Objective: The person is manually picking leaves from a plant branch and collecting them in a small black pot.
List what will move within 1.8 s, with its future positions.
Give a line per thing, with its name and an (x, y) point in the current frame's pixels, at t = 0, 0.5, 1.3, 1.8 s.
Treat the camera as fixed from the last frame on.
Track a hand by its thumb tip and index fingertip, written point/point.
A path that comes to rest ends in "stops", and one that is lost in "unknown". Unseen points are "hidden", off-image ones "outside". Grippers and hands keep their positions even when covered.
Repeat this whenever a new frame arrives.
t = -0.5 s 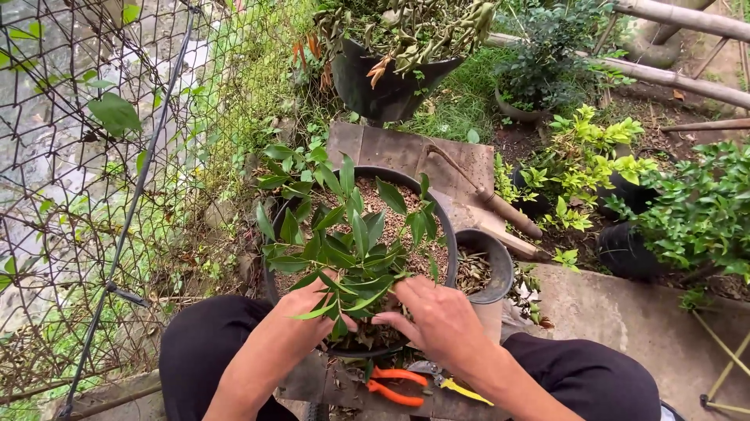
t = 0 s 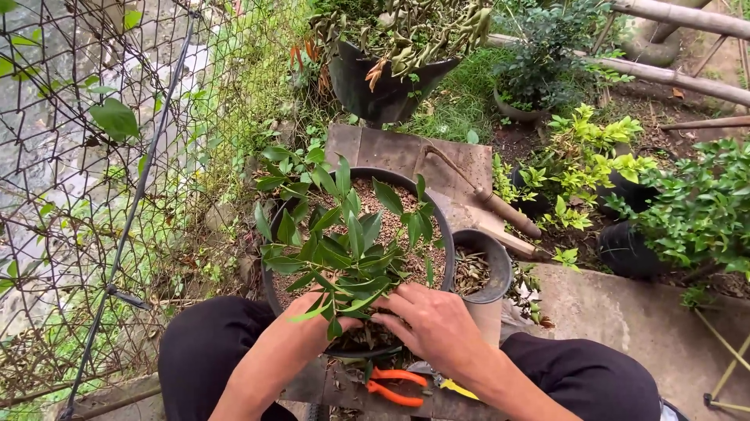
pinch of dry leaves: hidden hidden (384, 309) (477, 270)
left hand: (357, 328)/(360, 299) (359, 330)/(363, 302) (366, 324)/(363, 295) (372, 337)/(374, 306)
right hand: (381, 316)/(379, 303) (392, 312)/(390, 299) (397, 313)/(397, 302) (486, 269)/(489, 263)

